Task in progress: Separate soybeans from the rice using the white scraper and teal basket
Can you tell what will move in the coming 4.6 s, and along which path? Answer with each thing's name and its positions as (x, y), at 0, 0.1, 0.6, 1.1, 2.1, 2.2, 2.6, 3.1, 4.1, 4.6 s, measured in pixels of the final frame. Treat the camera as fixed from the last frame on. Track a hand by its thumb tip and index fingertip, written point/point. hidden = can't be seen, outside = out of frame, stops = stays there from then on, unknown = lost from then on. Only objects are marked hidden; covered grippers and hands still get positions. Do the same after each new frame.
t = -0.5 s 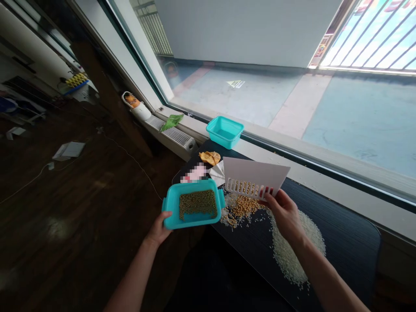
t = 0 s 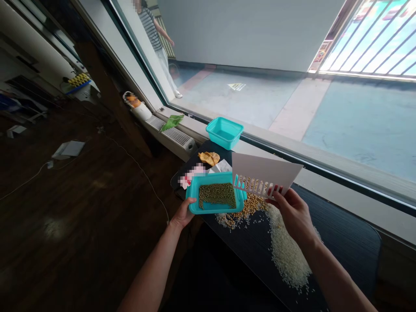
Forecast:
white slotted scraper: (264, 175) (260, 176) (257, 173) (272, 170) (309, 175) (315, 175) (316, 170) (329, 169) (321, 180) (226, 210)
teal basket with green beans: (215, 194) (216, 195) (226, 195) (241, 191) (270, 201) (275, 202) (277, 201) (283, 201) (245, 203) hidden
left hand: (195, 198)/(201, 189) (196, 199)/(202, 190) (206, 197)/(212, 189) (218, 188)/(224, 183) (248, 186)/(254, 183) (252, 187)/(258, 183) (255, 185)/(260, 181) (258, 184)/(265, 182) (224, 184)/(232, 184) unknown
right hand: (273, 190)/(271, 187) (270, 191)/(268, 187) (267, 188)/(266, 184) (280, 185)/(278, 184) (325, 196)/(319, 194) (331, 197)/(325, 196) (336, 189)/(329, 187) (349, 189)/(341, 186) (329, 205)/(324, 198) (238, 227)/(237, 220)

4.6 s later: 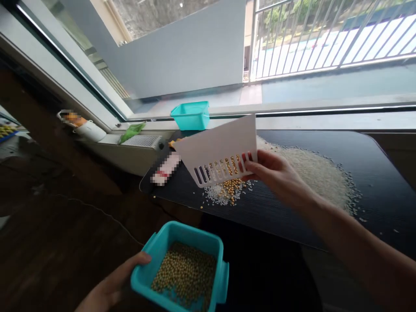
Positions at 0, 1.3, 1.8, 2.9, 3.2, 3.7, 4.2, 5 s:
white slotted scraper: (220, 152) (281, 204) (290, 210) (285, 201) (277, 190) (264, 190) (281, 198) (266, 188)
teal basket with green beans: hidden hidden (246, 249) (251, 252) (239, 250) (226, 246) (233, 249) (232, 247)
right hand: (244, 161)/(239, 162) (292, 229)/(293, 225) (307, 228)/(305, 221) (307, 224)/(305, 219) (295, 210)/(295, 209) (281, 205)/(283, 204) (299, 216)/(301, 214) (281, 204)/(282, 202)

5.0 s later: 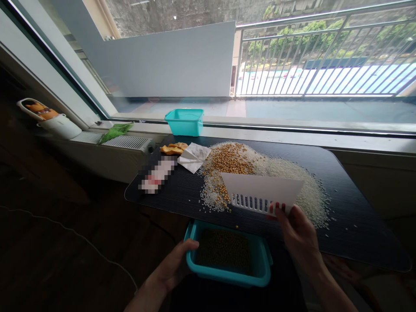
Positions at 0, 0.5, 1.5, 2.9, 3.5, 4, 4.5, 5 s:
white slotted scraper: (261, 193) (263, 202) (260, 197) (248, 190) (254, 191) (250, 190) (246, 196) (249, 192)
teal basket with green beans: (228, 253) (227, 253) (225, 250) (215, 246) (218, 246) (217, 245) stops
left hand: (198, 241)/(206, 238) (199, 242)/(206, 240) (198, 241)/(205, 238) (191, 241)/(197, 238) (192, 241)/(198, 238) (191, 239)/(197, 237) stops
right hand: (275, 207)/(275, 206) (281, 217)/(280, 215) (273, 213)/(272, 211) (262, 204)/(262, 203) (267, 207)/(266, 206) (264, 204)/(263, 204) (260, 212)/(260, 209) (262, 211)/(262, 209)

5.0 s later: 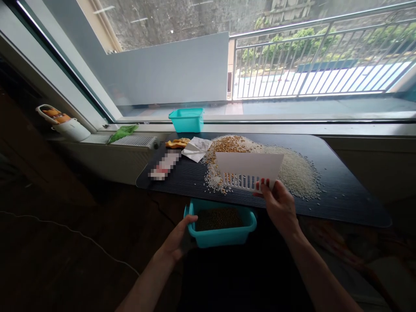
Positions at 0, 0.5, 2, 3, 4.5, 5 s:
white slotted scraper: (248, 171) (245, 174) (241, 173) (245, 178) (239, 170) (237, 174)
right hand: (260, 183)/(260, 185) (260, 185)/(259, 186) (256, 184)/(256, 184) (260, 190)/(258, 188) (251, 181)/(251, 181) (251, 185)/(251, 184)

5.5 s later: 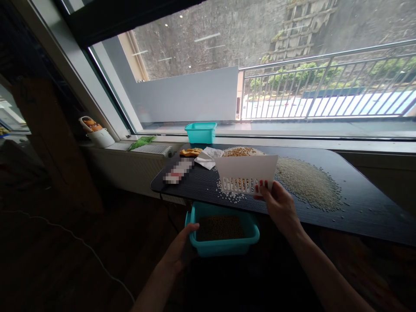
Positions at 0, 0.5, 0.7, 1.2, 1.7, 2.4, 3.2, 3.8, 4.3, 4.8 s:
white slotted scraper: (246, 173) (235, 166) (235, 165) (232, 170) (241, 178) (269, 185) (263, 183) (229, 189) (239, 177) (263, 174)
teal basket with green beans: (223, 230) (216, 229) (216, 227) (214, 227) (217, 229) (229, 237) (229, 237) (228, 238) (230, 238) (239, 238)
left hand: (199, 224)/(205, 223) (196, 223)/(202, 223) (194, 223)/(201, 222) (193, 223)/(200, 220) (194, 226)/(201, 225) (206, 230)/(211, 231) (205, 229)/(210, 229) (205, 231)/(210, 231) (206, 230)/(211, 229) (213, 230)/(218, 229)
right hand: (259, 184)/(258, 185) (246, 172)/(247, 177) (246, 172)/(247, 176) (245, 178)/(245, 180) (255, 188)/(254, 189) (277, 201)/(278, 204) (272, 195)/(273, 196) (243, 201)/(243, 202) (252, 186)/(254, 190) (275, 186)/(276, 190)

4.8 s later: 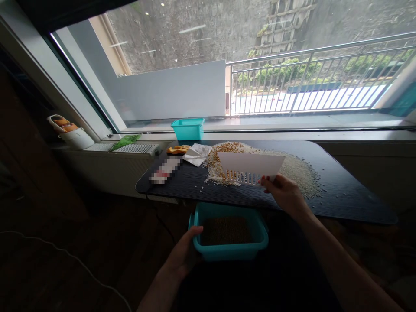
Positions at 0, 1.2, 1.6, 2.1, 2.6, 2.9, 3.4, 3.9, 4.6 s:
white slotted scraper: (250, 167) (246, 174) (256, 171) (258, 169) (260, 169) (259, 172) (257, 170) (256, 176) (239, 185)
right hand: (261, 178)/(262, 182) (258, 185)/(258, 187) (266, 185)/(265, 186) (268, 181)/(267, 182) (269, 182)/(268, 183) (270, 184)/(269, 186) (267, 183)/(265, 184) (268, 186)/(267, 189) (254, 193)/(252, 194)

